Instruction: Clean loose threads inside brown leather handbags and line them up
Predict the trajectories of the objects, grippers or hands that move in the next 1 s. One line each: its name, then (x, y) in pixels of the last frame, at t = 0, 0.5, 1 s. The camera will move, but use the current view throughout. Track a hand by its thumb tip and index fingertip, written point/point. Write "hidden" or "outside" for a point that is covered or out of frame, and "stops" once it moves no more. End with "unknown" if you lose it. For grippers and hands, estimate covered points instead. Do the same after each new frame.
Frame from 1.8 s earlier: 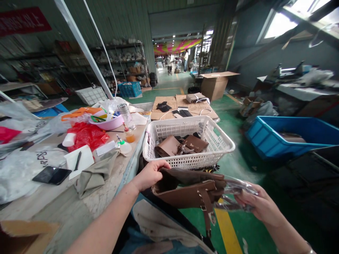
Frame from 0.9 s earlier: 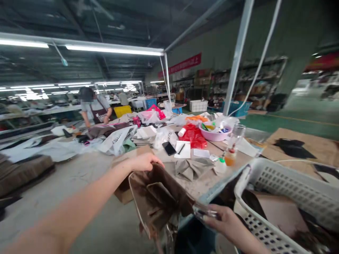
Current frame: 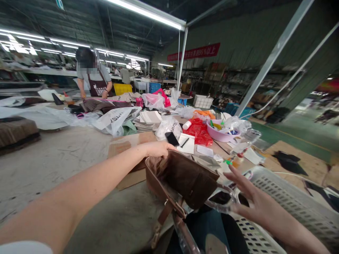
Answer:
brown leather handbag: (179, 183) (170, 186) (169, 184)
left hand: (164, 158)/(178, 155) (159, 164)/(171, 165) (160, 162)/(169, 159)
right hand: (229, 198)/(227, 166) (177, 169)/(175, 172) (174, 166)/(173, 164)

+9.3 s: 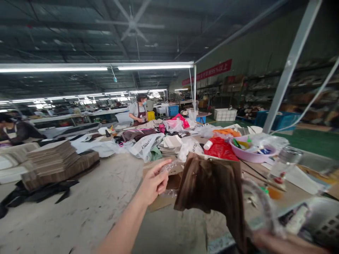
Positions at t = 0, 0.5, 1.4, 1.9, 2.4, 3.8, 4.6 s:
brown leather handbag: (211, 189) (194, 215) (187, 218) (190, 212) (191, 199) (164, 149) (170, 152)
left hand: (168, 172)/(170, 162) (163, 206)/(164, 192) (172, 202)/(170, 185) (170, 202)/(171, 200) (175, 194)/(176, 195) (153, 146)/(154, 147) (156, 145)/(156, 146)

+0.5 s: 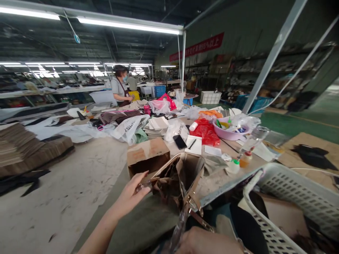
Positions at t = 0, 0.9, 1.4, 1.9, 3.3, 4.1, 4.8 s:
brown leather handbag: (177, 189) (171, 193) (174, 187) (176, 176) (147, 130) (154, 133) (153, 133)
left hand: (147, 186)/(149, 173) (156, 180)/(155, 166) (154, 181)/(156, 179) (160, 173)/(161, 174) (134, 127)/(136, 128) stops

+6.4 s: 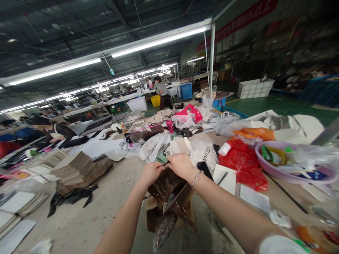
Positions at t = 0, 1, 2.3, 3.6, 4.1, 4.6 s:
brown leather handbag: (171, 190) (172, 189) (168, 173) hidden hidden (169, 183)
left hand: (164, 167)/(164, 173) (163, 168)/(166, 167) (172, 164)/(173, 159) unknown

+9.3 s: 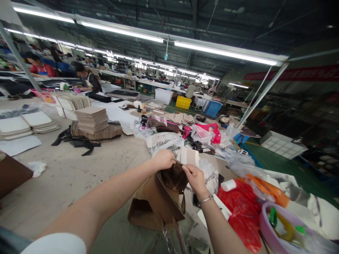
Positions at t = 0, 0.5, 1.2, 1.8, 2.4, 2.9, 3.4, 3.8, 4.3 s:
left hand: (175, 162)/(172, 161) (174, 165)/(170, 162) (172, 161)/(170, 161) (172, 159)/(170, 160) (169, 176)/(167, 149) (161, 167)/(168, 154) (167, 159)/(167, 157) (169, 159)/(170, 158) (169, 158)/(169, 159)
right hand: (184, 167)/(181, 168) (179, 163)/(178, 167) (182, 172)/(183, 179) (179, 174)/(181, 171) (176, 165)/(178, 169) (178, 170)/(180, 173) (181, 169)/(183, 171) (181, 169)/(185, 171) (176, 164)/(180, 162)

